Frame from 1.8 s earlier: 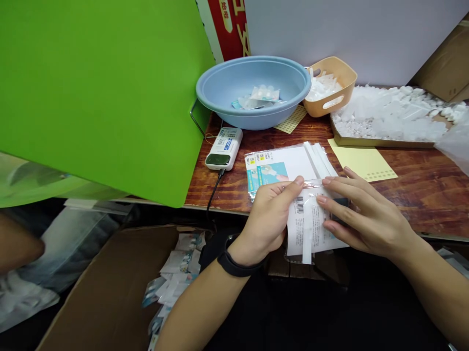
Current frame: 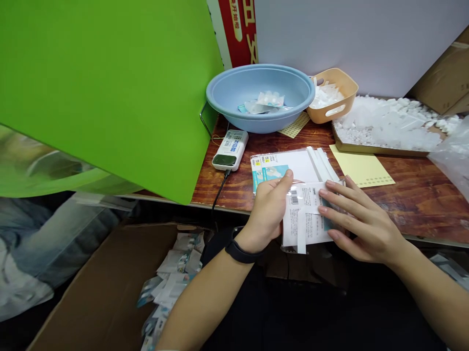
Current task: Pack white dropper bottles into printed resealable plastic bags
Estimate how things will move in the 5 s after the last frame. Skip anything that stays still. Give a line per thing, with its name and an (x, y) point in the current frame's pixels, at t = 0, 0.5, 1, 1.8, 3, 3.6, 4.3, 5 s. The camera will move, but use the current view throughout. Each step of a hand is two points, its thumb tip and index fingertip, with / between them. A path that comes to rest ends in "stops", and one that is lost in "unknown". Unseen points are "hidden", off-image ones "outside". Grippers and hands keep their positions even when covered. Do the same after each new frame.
filled printed resealable bag: (308, 214) (293, 222) (299, 207) (321, 225) (324, 228) (322, 224) (322, 232) (332, 240)
white backing strip: (302, 224) (306, 231) (317, 219) (329, 238) (337, 238) (424, 238) (436, 315) (361, 224)
left hand: (300, 165)/(305, 186) (310, 172)/(309, 181) (306, 170)/(289, 135) (296, 216)/(325, 212) (290, 222)/(329, 224) (282, 222)/(319, 220) (283, 227)/(318, 224) (350, 233)/(349, 215)
right hand: (327, 230)/(318, 211) (311, 239)/(300, 202) (335, 214)/(315, 195) (351, 231)/(329, 219) (351, 231)/(352, 238) (413, 214)/(417, 220) (400, 270)/(401, 282) (373, 209)/(375, 217)

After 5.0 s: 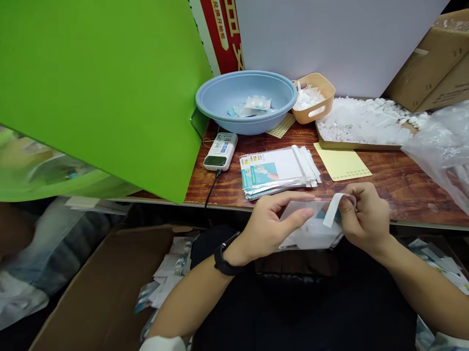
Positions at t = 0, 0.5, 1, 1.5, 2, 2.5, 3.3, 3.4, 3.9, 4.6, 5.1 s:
filled printed resealable bag: (311, 226) (310, 238) (304, 238) (305, 216) (237, 92) (238, 81) stops
white backing strip: (332, 209) (325, 201) (311, 206) (322, 191) hidden hidden hidden hidden hidden hidden hidden
white dropper bottle: hidden hidden hidden hidden hidden hidden hidden hidden hidden (339, 152) (333, 160)
white dropper bottle: hidden hidden hidden hidden hidden hidden hidden hidden hidden (319, 149) (300, 153)
left hand: (316, 213)/(318, 200) (311, 210)/(313, 207) (296, 208)/(301, 216) (317, 227)/(308, 199) (232, 69)/(223, 63) (305, 179)/(318, 160) (316, 202)/(330, 189) (320, 202)/(333, 190) (336, 203)/(346, 190) (327, 145)/(325, 147) (320, 139)/(320, 143)
right hand: (340, 195)/(343, 202) (330, 192)/(335, 199) (323, 195)/(323, 201) (329, 182)/(330, 192) (343, 143)/(336, 157) (297, 88)/(300, 82) (327, 118)/(333, 115) (324, 118)/(331, 116) (329, 117)/(334, 117) (337, 145)/(324, 155) (329, 166)/(325, 155)

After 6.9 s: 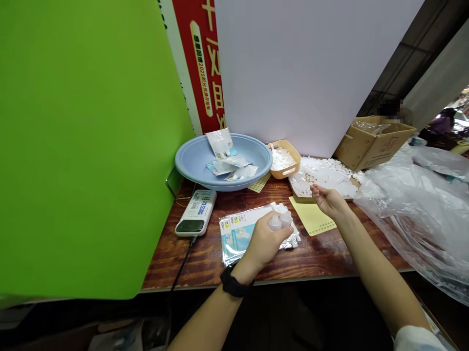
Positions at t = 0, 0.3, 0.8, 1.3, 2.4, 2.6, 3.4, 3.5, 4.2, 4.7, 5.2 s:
white dropper bottle: (284, 220) (279, 215) (281, 215) (286, 224) (279, 215) (285, 215) (297, 210) stops
white dropper bottle: (275, 223) (272, 223) (273, 222) (287, 234) (278, 221) (285, 222) (301, 220) (302, 219) (298, 218) stops
left hand: (294, 229)/(288, 226) (281, 225)/(281, 220) (277, 225)/(282, 215) (283, 231)/(287, 227) (277, 218)/(278, 219) (280, 219)/(282, 218) (303, 213)/(297, 213) (304, 213)/(298, 212) (296, 217)/(299, 212) stops
right hand: (315, 181)/(311, 183) (305, 203)/(301, 211) (297, 206)/(293, 208) (298, 215)/(294, 217) (300, 214)/(303, 214) (303, 218)/(307, 221) (307, 215)/(308, 221) (308, 216)/(309, 222) (334, 197)/(324, 203) (298, 177)/(300, 174) (297, 177)/(298, 174)

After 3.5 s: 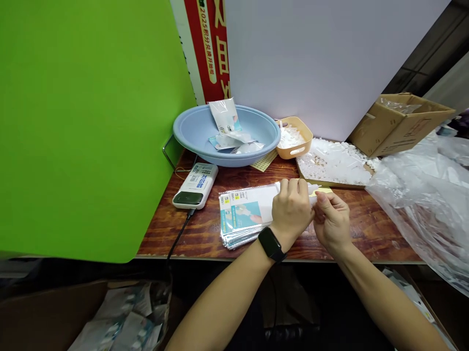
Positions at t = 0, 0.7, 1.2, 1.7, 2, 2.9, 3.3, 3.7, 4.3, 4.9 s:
white dropper bottle: (306, 189) (306, 190) (308, 191) (307, 192) (306, 192) (292, 190) (287, 197) (286, 198) (287, 198) (290, 208)
white dropper bottle: (309, 200) (304, 199) (306, 201) (305, 202) (304, 201) (290, 198) (282, 208) (282, 209) (285, 207) (296, 221)
white bottle cap: hidden hidden hidden hidden hidden hidden (303, 198) (299, 200) (300, 200) (303, 208)
left hand: (312, 194)/(305, 192) (302, 197)/(306, 192) (303, 198)/(308, 192) (303, 199)/(308, 194) (301, 200)/(306, 194) (287, 198)/(291, 192) (281, 207)/(291, 198) (280, 210)/(287, 204) (285, 207)/(290, 206) (288, 216)/(289, 217)
right hand: (319, 194)/(318, 203) (348, 178)/(334, 186) (306, 159)/(309, 156) (305, 159)/(307, 156) (309, 160)/(311, 155) (316, 157)/(318, 159) (306, 202)/(303, 197) (302, 205)/(297, 201) (306, 203)/(301, 197) (298, 207)/(301, 221)

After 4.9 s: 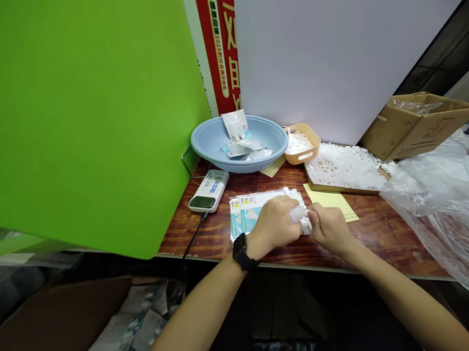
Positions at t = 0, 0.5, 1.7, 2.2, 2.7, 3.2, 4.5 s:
white dropper bottle: (297, 213) (294, 215) (304, 202) (310, 200) (316, 204) (324, 215) (333, 201)
white dropper bottle: (303, 225) (301, 227) (305, 215) (310, 216) (313, 221) (320, 231) (327, 207)
white bottle cap: (309, 213) (309, 219) (315, 203) (323, 200) (328, 205) (336, 218) (326, 191)
white bottle cap: hidden hidden (315, 219) (319, 217) (321, 223) (326, 234) (323, 200)
left hand: (294, 220)/(296, 221) (294, 222)/(294, 226) (300, 203)/(299, 195) (307, 203)/(307, 192) (314, 206)/(312, 196) (321, 216)/(320, 208) (343, 200)/(340, 202)
right hand: (304, 211)/(308, 225) (302, 220)/(312, 229) (317, 226)/(311, 224) (327, 215)/(322, 231) (322, 229)/(318, 225) (321, 234)/(318, 234) (342, 215)/(339, 217)

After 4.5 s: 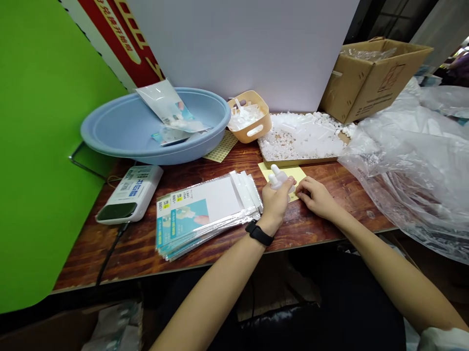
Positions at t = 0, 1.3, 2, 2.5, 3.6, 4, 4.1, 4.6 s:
white dropper bottle: (284, 179) (253, 157) (190, 149) (184, 146) (225, 151) (211, 151) (203, 150) (231, 175)
white dropper bottle: (278, 188) (250, 180) (191, 178) (183, 182) (218, 179) (207, 179) (197, 179) (214, 199)
white bottle cap: (276, 170) (222, 147) (136, 144) (103, 120) (177, 133) (164, 144) (148, 133) (247, 166)
white bottle cap: (273, 180) (212, 166) (134, 172) (104, 162) (164, 158) (154, 167) (136, 160) (215, 191)
left hand: (293, 176)/(292, 179) (236, 141)/(265, 136) (169, 129)/(185, 129) (172, 124)/(176, 129) (204, 130)/(230, 135) (186, 129)/(221, 133) (182, 130)/(205, 136) (249, 179)/(234, 170)
right hand: (298, 193)/(296, 195) (277, 198)/(255, 198) (253, 201)/(245, 198) (267, 198)/(267, 194) (225, 185)/(246, 176) (225, 190)/(236, 173) (232, 187)/(246, 170) (260, 182)/(260, 175)

